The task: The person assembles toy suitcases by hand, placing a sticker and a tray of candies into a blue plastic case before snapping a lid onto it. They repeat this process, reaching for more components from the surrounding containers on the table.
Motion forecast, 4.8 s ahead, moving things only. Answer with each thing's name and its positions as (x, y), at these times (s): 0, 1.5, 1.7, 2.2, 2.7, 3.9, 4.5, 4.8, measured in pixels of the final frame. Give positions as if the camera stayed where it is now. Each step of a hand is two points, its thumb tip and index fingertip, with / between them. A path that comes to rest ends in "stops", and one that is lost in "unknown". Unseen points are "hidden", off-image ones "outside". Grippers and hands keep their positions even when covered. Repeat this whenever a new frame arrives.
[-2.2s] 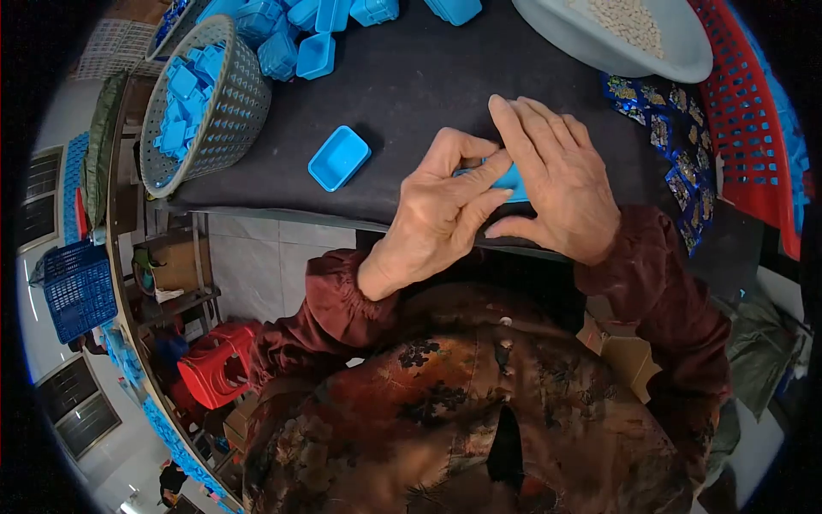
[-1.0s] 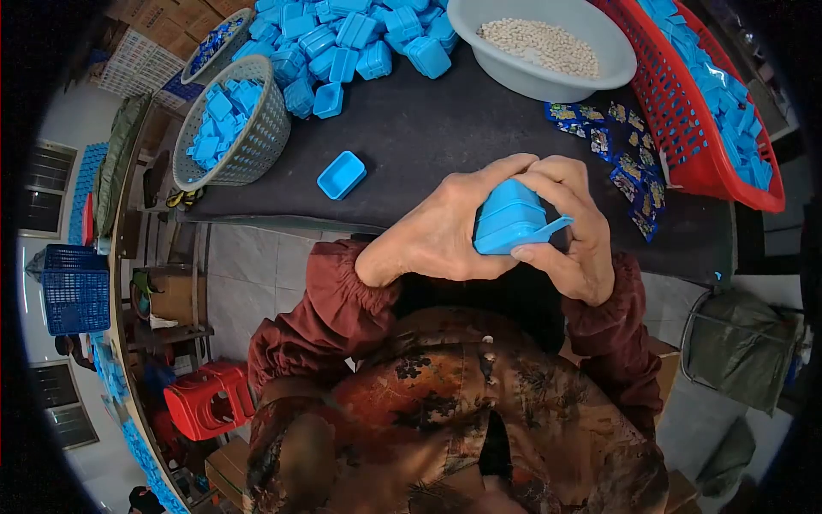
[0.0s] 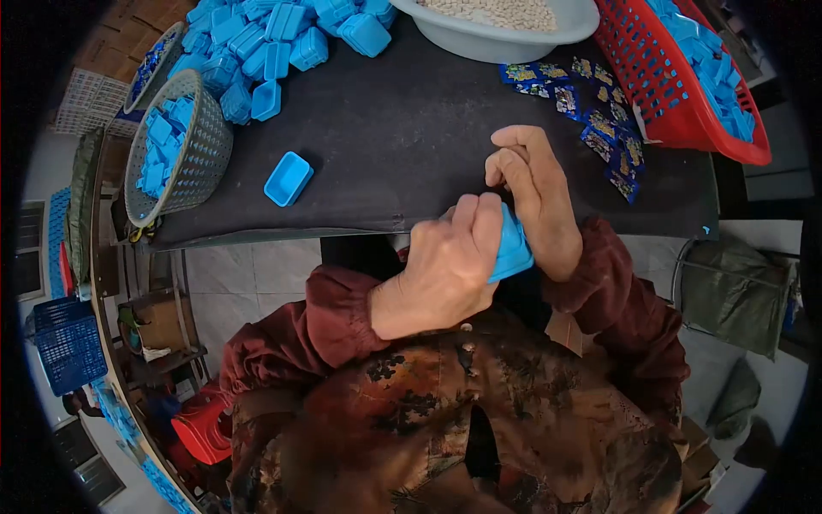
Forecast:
blue toy suitcase: (511, 244) (440, 180) (451, 184) (455, 205) (510, 238) outside hidden hidden
left hand: (487, 254)/(494, 203) (447, 199)/(445, 150) (467, 216)/(451, 140) (478, 250)/(488, 174) (496, 251)/(503, 191) outside (285, 66)/(280, 63) (256, 35)/(272, 38)
right hand: (509, 152)/(494, 140) (455, 217)/(448, 151) (448, 211)/(453, 145) (463, 241)/(463, 143) (563, 158)/(516, 140) (525, 145)/(524, 123) stops

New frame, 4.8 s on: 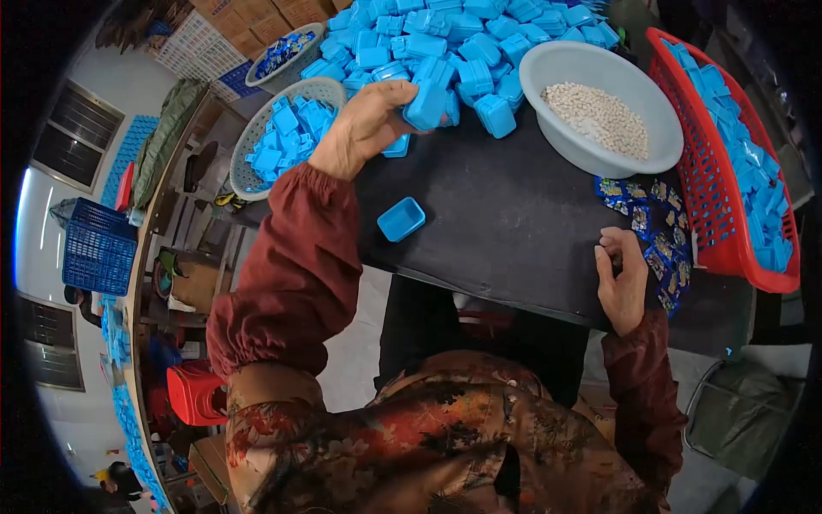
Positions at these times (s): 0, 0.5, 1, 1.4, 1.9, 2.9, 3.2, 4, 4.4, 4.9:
blue plastic case base: (425, 104) (511, 128) (582, 118) (579, 118) (608, 154) (622, 140) (604, 188) (523, 265) stops
handful of white candies: hidden hidden hidden hidden (647, 114) (622, 141) (602, 190) (522, 266) stops
blue printed sticker packet: hidden hidden hidden hidden hidden hidden hidden hidden (604, 220) (530, 189)
left hand: (414, 84)/(424, 91) (499, 116)/(509, 121) (580, 124)/(575, 115) (574, 120)/(569, 115) (605, 165)/(597, 116) (610, 152)/(616, 105) (590, 210)/(591, 162) (504, 289)/(516, 254) (573, 219)/(576, 212) (515, 174)/(523, 177)
right hand: (597, 255)/(603, 237) (613, 194)/(617, 170) (594, 121)/(613, 114) (566, 169)/(562, 166) (644, 88)/(639, 99) (659, 88)/(651, 101) (633, 129)/(635, 112) (619, 223)/(617, 216) (616, 215)/(616, 215) (572, 207)/(570, 181)

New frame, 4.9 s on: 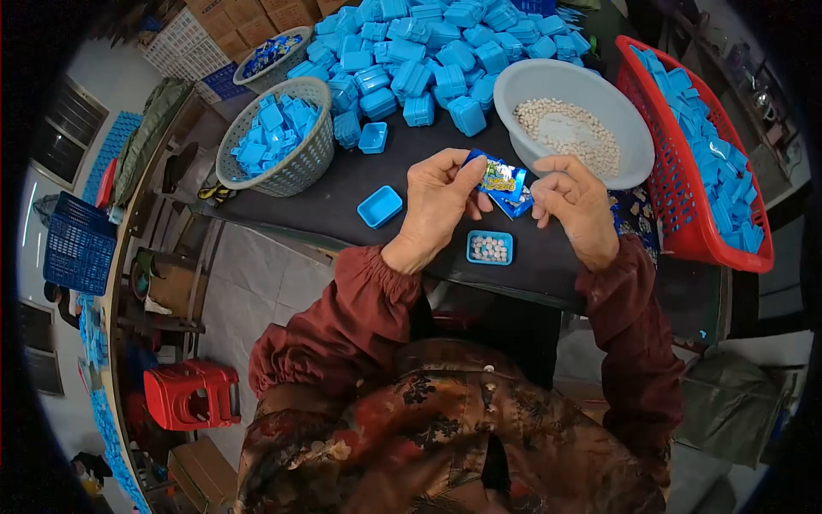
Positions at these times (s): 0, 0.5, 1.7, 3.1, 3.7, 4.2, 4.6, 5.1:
blue printed sticker packet: (496, 175) (515, 230) (539, 223) (536, 276) (517, 244) (504, 231) (513, 245) (555, 258)
blue printed sticker packet: (514, 203) hidden hidden (574, 213) stops
shallow blue plastic tray: hidden hidden hidden hidden hidden (727, 188) (550, 260) (557, 271)
left hand: (482, 160)/(490, 164) (500, 226)/(508, 225) (415, 207)/(409, 177) (520, 289)/(531, 266) (501, 262)/(508, 237) (495, 249)/(495, 226) (501, 262)/(506, 239) (541, 273)/(553, 256)
right hand: (535, 190)/(534, 168) (518, 233)/(512, 228) (553, 215)/(552, 216) (713, 179)/(708, 158) (724, 195)/(723, 183) (728, 201)/(725, 167) (557, 264)/(555, 225) (553, 284)/(571, 226)

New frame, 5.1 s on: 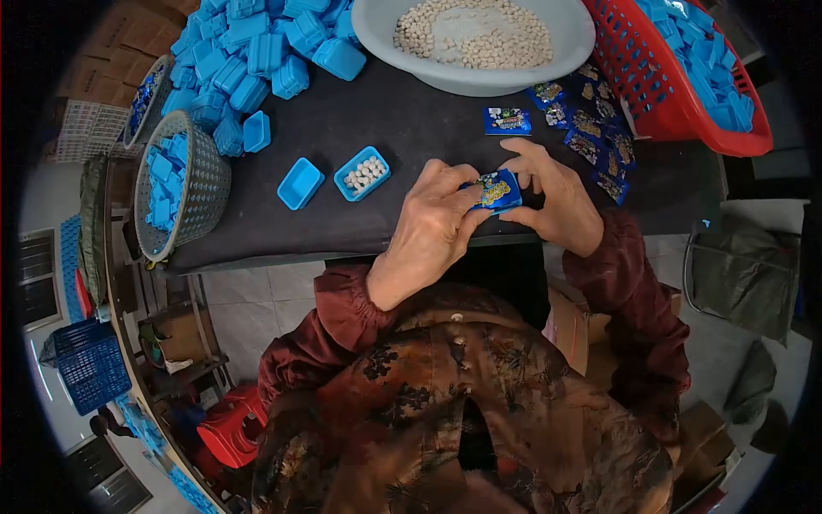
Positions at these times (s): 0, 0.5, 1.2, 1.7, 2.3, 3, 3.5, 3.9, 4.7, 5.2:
blue plastic case base: (362, 173) (362, 173) (362, 173) (362, 173) (362, 173) (362, 173) (393, 178) (424, 184) hidden hidden
handful of white candies: (365, 173) (365, 173) (365, 173) (365, 173) (365, 173) (365, 173) (394, 180) (425, 186) hidden hidden
blue printed sticker packet: (493, 191) (502, 190) (491, 191) (493, 188) (497, 185) hidden hidden (393, 173) (423, 178) (421, 180)
shallow blue plastic tray: (503, 203) (507, 188) (495, 190) (497, 188) (501, 183) (272, 184) (323, 169) (390, 170) (423, 178) (422, 179)
left hand: (481, 214)/(488, 191) (493, 215)/(493, 193) (474, 220)/(472, 194) (480, 224)/(485, 205) (489, 215)/(486, 190) (275, 207)/(273, 189) (310, 193)/(337, 169) (388, 194)/(387, 168) (406, 205)/(415, 171) (407, 208)/(412, 170)
right hand: (504, 218)/(502, 144) (509, 211)/(511, 163) (507, 208)/(510, 171) (509, 207)/(512, 169) (507, 202)/(511, 166) (406, 195)/(370, 134) (412, 196)/(375, 136) (436, 198)/(412, 120) (431, 200)/(419, 121) (430, 201)/(412, 141)

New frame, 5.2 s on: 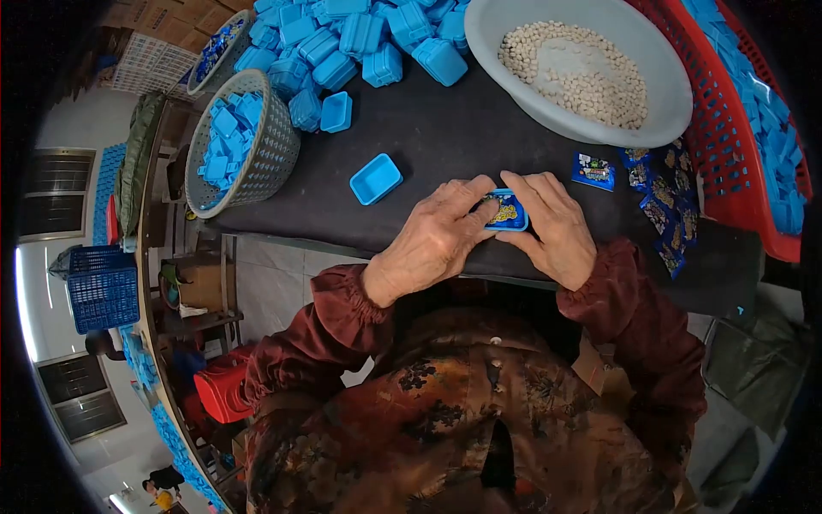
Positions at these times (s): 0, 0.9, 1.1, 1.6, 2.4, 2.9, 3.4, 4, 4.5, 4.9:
blue lid with tabs: hidden hidden hidden (220, 110) (415, 153) (465, 146) (470, 151) (524, 218) (518, 217) (514, 218)
left hand: (483, 234)/(499, 201) (495, 247)/(494, 198) (491, 250)/(489, 203) (233, 113)/(216, 130) (433, 141)/(434, 151) (478, 163)/(470, 117) (466, 172)/(467, 129) (502, 244)/(518, 208) (496, 246)/(517, 215) (499, 243)/(512, 211)
right hand: (506, 233)/(506, 171) (505, 234)/(496, 174) (506, 237)/(496, 176) (510, 240)/(500, 177) (522, 236)/(519, 171) (521, 242)/(534, 159) (525, 248)/(535, 163) (525, 242)/(561, 148) (526, 244)/(533, 168) (530, 235)/(528, 178)

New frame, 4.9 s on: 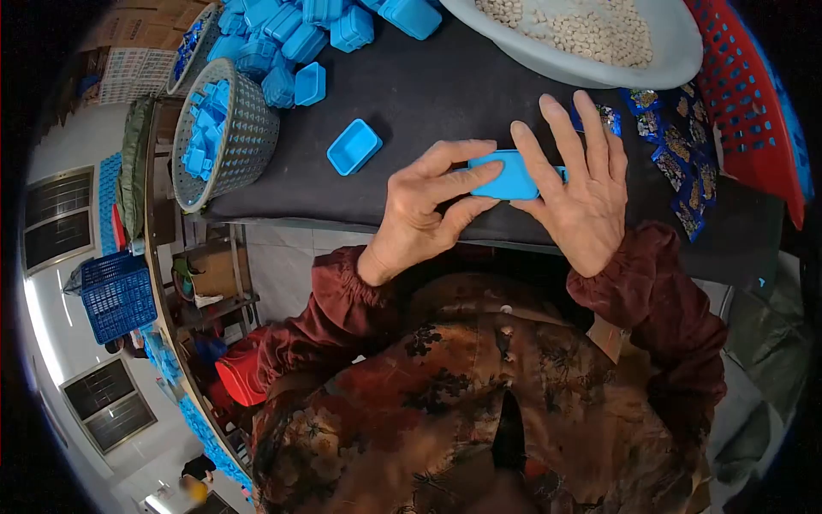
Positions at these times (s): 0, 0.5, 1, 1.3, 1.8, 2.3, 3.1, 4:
blue plastic case base: hidden hidden hidden hidden (513, 179) (505, 228) (531, 231) (570, 217)
shallow blue plastic tray: hidden hidden hidden hidden (513, 199) (506, 254) (535, 265) (565, 248)
blue lid with tabs: (506, 175) (503, 174) (507, 175) (506, 175) (515, 223) (508, 277) (542, 287) (563, 271)
left hand: (491, 204)/(501, 167) (494, 200)/(489, 161) (493, 200)/(499, 176) (500, 194)/(510, 142) (510, 252)/(523, 184) (512, 299)/(528, 226) (546, 295)/(567, 235) (556, 241)/(570, 187)
right hand: (529, 193)/(518, 128) (516, 205)/(514, 140) (513, 204)/(517, 132) (513, 206)/(517, 126) (534, 248)/(557, 140) (508, 294)/(500, 215) (542, 321)/(572, 196) (616, 153)/(582, 131)

